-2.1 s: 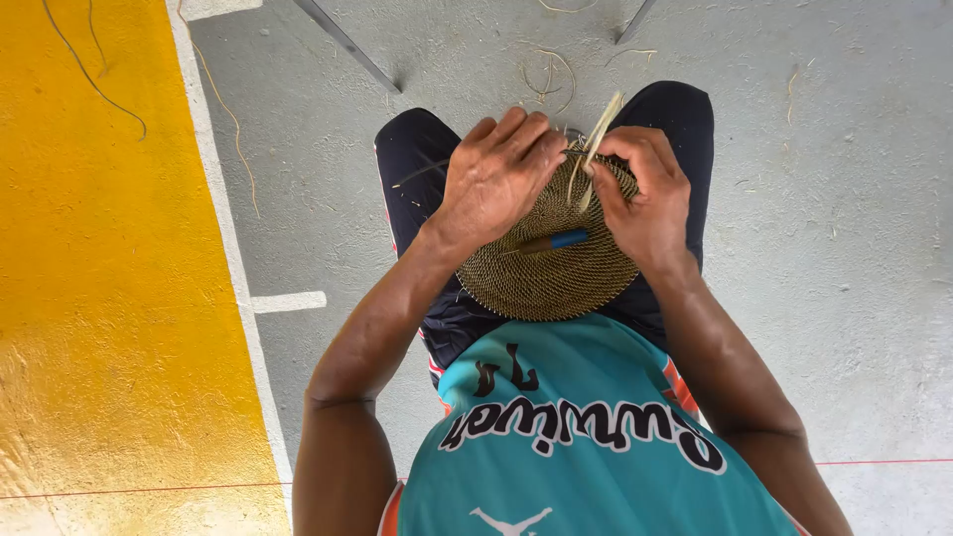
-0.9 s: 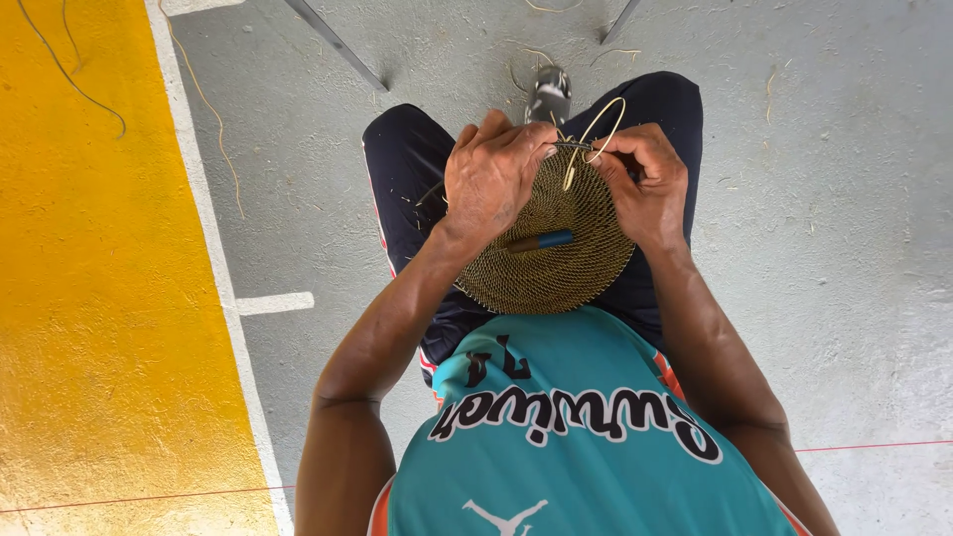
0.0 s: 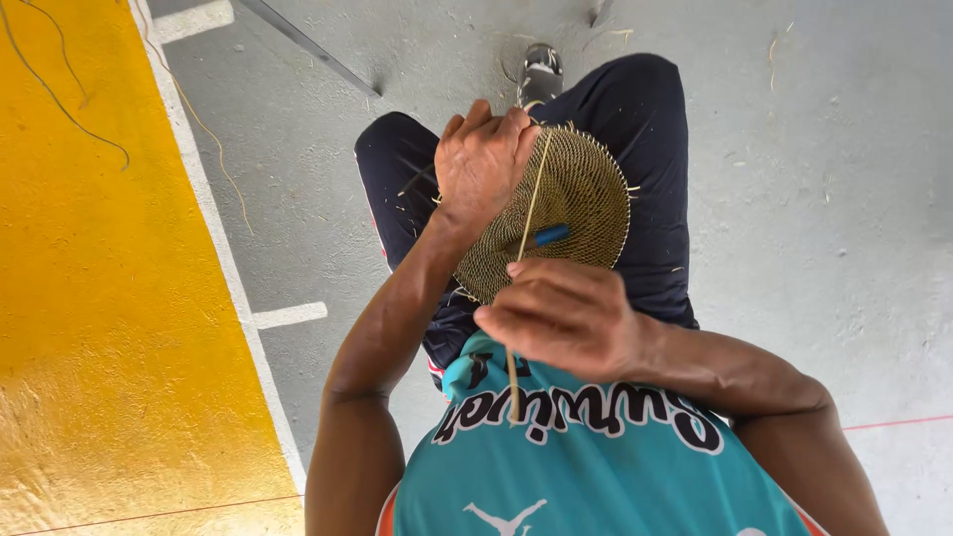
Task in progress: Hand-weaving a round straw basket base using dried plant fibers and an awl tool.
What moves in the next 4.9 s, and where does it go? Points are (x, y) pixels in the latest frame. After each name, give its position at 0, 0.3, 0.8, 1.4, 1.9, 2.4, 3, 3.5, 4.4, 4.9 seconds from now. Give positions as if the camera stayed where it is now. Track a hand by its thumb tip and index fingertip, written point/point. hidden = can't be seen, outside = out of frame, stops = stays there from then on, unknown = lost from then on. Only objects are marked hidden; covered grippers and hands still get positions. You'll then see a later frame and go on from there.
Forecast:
long pale straw weaving strand: (524, 241) (679, 149) (653, 120) (637, 106) (615, 74) (625, 53) (550, 30) (585, 144) (591, 193) (617, 201)
left hand: (539, 128)/(518, 129) (537, 130)/(516, 130) (536, 128)/(520, 119) (534, 132)/(524, 119) (536, 131)/(531, 117) (536, 127)/(531, 118) (526, 133)/(542, 110) (524, 125)/(536, 104) (526, 145)/(525, 123) (529, 153)/(536, 134)
right hand: (485, 327)/(485, 313) (908, 127)/(854, 110) (567, 94)/(576, 80) (557, 109)/(558, 106) (558, 97)/(556, 109) (558, 128)/(560, 122) (566, 100)/(573, 91) (648, 145)/(637, 157) (567, 104)/(562, 93) (559, 119)/(566, 110)

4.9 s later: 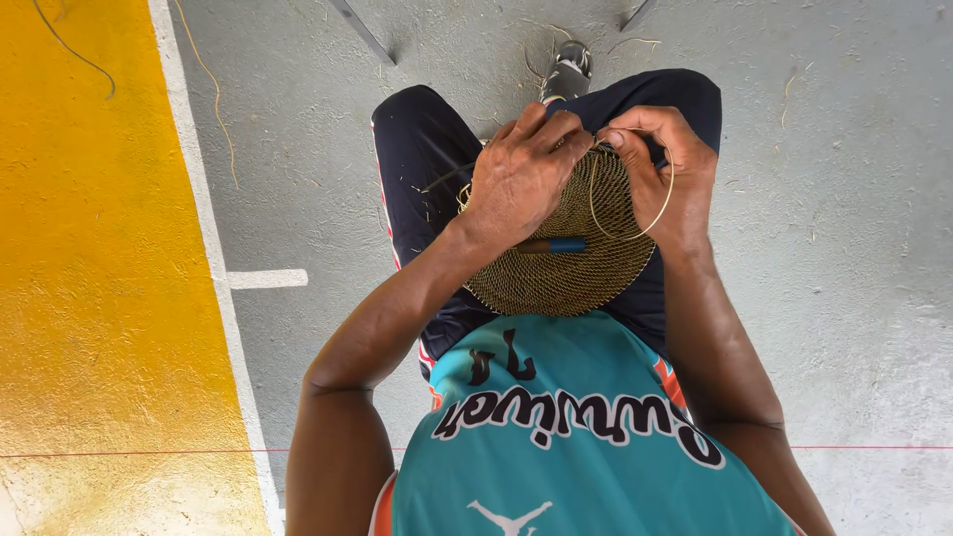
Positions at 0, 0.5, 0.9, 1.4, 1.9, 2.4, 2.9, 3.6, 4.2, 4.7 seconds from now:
long pale straw weaving strand: (654, 223) (681, 176) (678, 150) (682, 47) (612, 33) (582, 147) (576, 205) (582, 248) (631, 251) (627, 250)
left hand: (568, 159)/(579, 141) (572, 151)/(578, 131) (559, 151)/(577, 127) (574, 142)/(600, 120) (573, 132)/(593, 109) (568, 123)/(586, 99) (565, 125)/(585, 103) (583, 146)/(618, 96) (572, 159)/(556, 140) (558, 152)/(578, 134)
right hand: (609, 131)/(619, 123) (600, 135)/(603, 136) (617, 134)/(616, 125) (624, 111)/(622, 115) (599, 135)/(611, 128) (584, 184)/(591, 188) (567, 249)/(547, 248) (602, 149)/(621, 135) (605, 163)/(622, 150) (616, 159)/(621, 145)

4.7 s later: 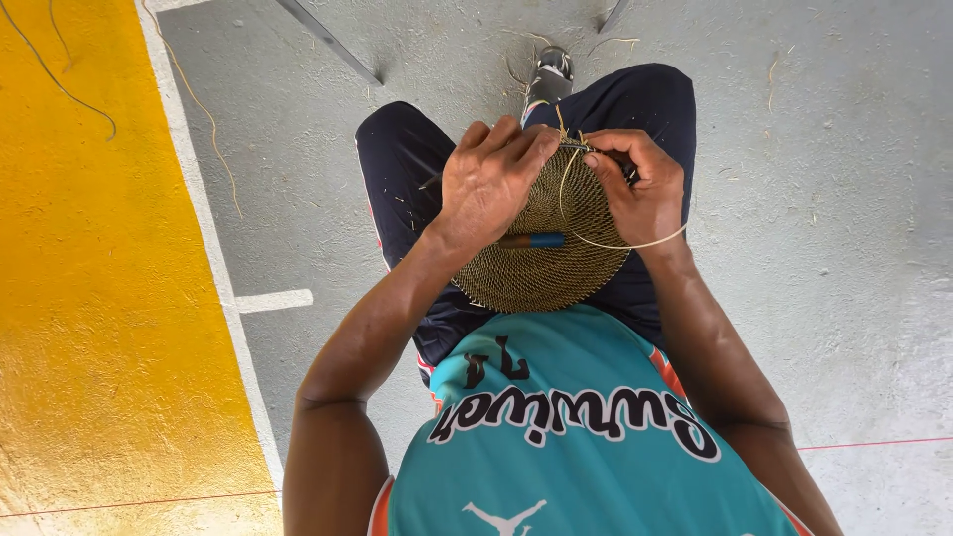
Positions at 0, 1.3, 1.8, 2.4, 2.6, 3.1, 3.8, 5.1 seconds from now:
round woven straw basket base: (539, 226) (542, 222) (542, 222) (543, 220) (533, 204) (544, 196) (550, 204) (558, 204)
blue and brown handled awl: (530, 240) (530, 240) (530, 240) (530, 240) (530, 240) (546, 172) (533, 178) (526, 173)
long pale straw weaving strand: (608, 246) (625, 158) (625, 155) (627, 156) (599, 144) (596, 82) stops
left hand: (530, 154)/(547, 136) (540, 142)/(546, 124) (538, 143)/(547, 124) (533, 139)/(545, 119) (515, 111)/(522, 93) (504, 110)/(497, 93) (507, 127)/(500, 101) (502, 134)/(499, 115)
right hand: (588, 157)/(591, 142) (586, 116)/(595, 106) (584, 119)/(591, 110) (592, 111)/(601, 101) (583, 169)/(596, 150) (537, 174)/(544, 141) (535, 161)/(532, 139) (531, 177)/(523, 135)

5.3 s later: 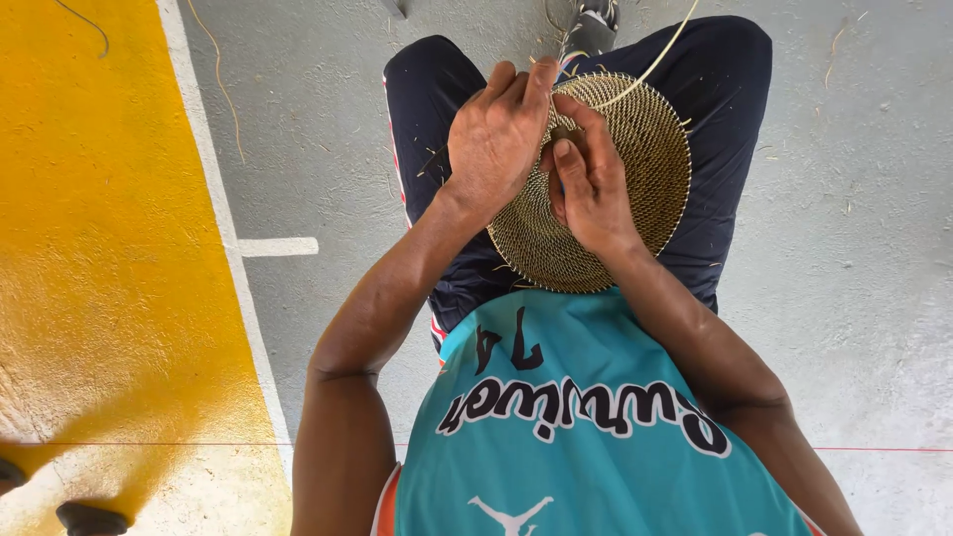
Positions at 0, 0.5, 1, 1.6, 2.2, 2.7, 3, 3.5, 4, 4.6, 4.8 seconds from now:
blue and brown handled awl: (563, 140) (563, 142) (562, 141) (566, 139) (559, 151) (555, 156) (555, 154) (552, 161) (551, 161) (571, 200) (578, 209)
left hand: (533, 101)/(544, 60) (538, 101)/(543, 46) (535, 102)/(553, 46) (538, 108)/(524, 85) (530, 107)/(522, 85) (533, 107)/(533, 79) (532, 108)/(534, 80) (529, 109)/(536, 79) (527, 114)/(543, 75) (532, 94)/(542, 72) (546, 90)/(556, 70)
right hand: (563, 142)/(561, 100) (558, 146)/(554, 99) (556, 148)/(551, 101) (567, 143)/(561, 100) (561, 152)/(555, 106) (557, 155)/(549, 116) (547, 156)/(547, 112) (546, 166)/(547, 123) (548, 164)/(540, 120) (557, 188)/(556, 150) (568, 202)/(565, 159)

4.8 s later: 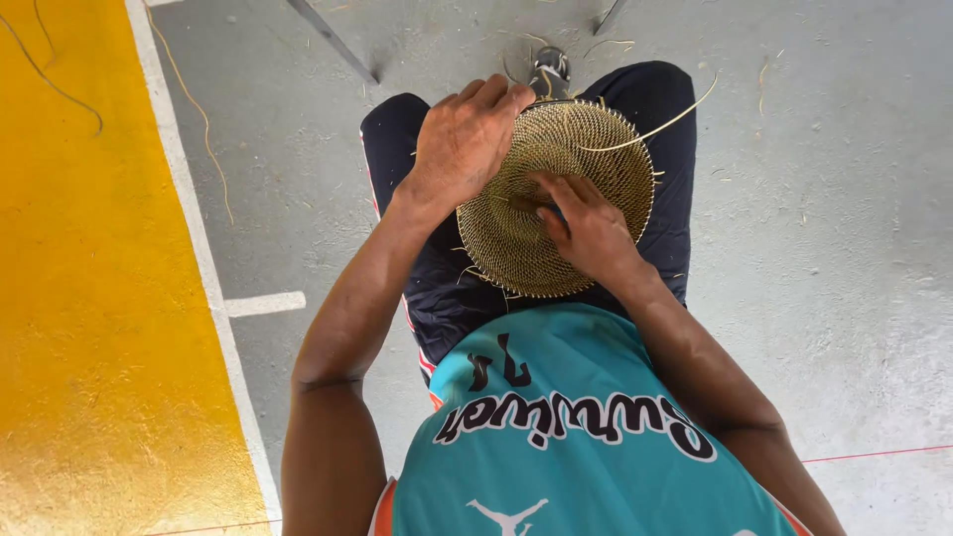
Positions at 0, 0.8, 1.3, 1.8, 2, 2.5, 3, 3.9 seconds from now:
round woven straw basket base: (554, 197) (554, 216) (547, 225) (541, 213) (540, 210) stops
blue and brown handled awl: (548, 207) (522, 226) stops
long pale straw weaving strand: (666, 125) (635, 226) (647, 208) (720, 102) (635, 144) (649, 144) (648, 141) (629, 58)
left hand: (514, 113)/(520, 95) (552, 151)/(529, 126) (554, 149)/(556, 135) (554, 124)/(543, 121) (551, 124)/(547, 114) (543, 125)/(548, 113) (542, 129)/(549, 114) (540, 121)/(558, 98)
right hand: (543, 213)/(536, 172) (597, 146)/(618, 147) (581, 155)/(603, 137) (799, 56)/(837, 30) (625, 73)/(628, 69) (615, 91)/(618, 86) (611, 94)/(615, 89) (570, 159)/(568, 138)

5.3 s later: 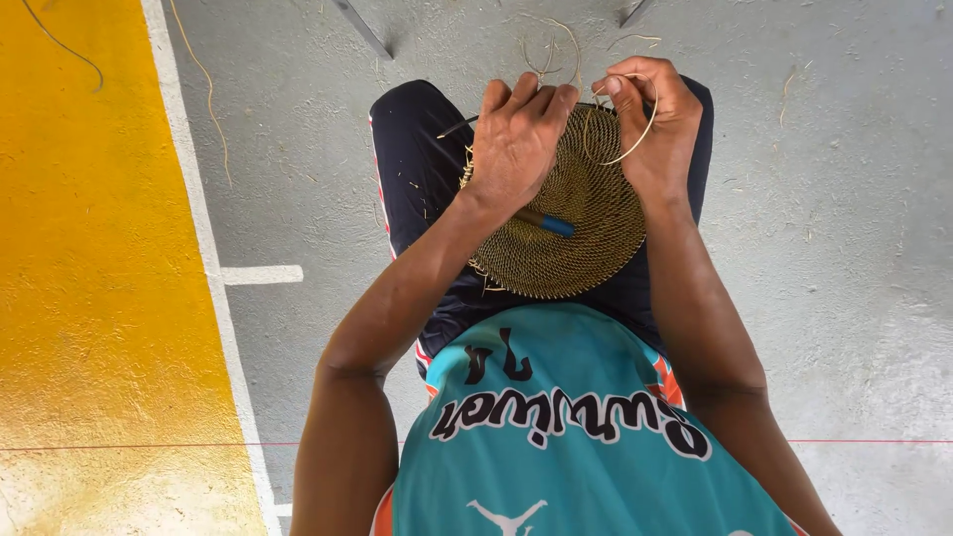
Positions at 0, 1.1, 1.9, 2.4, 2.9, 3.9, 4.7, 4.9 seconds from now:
long pale straw weaving strand: (649, 125) (649, 49) (595, 174) (630, 110) (612, 131) (567, 150) (609, 112) (620, 115)
left hand: (556, 113)/(564, 91) (555, 107)/(576, 87) (556, 103)/(568, 85) (550, 105)/(564, 75) (550, 108)/(562, 82) (559, 96)/(549, 90) (541, 106)/(560, 71) (542, 106)/(558, 64)
right hand: (607, 78)/(612, 69) (572, 142)/(579, 127) (621, 231)/(604, 245) (599, 69)/(605, 58) (588, 80)/(591, 75) (574, 212)/(563, 211) (595, 71)/(593, 61) (585, 71)/(590, 64)

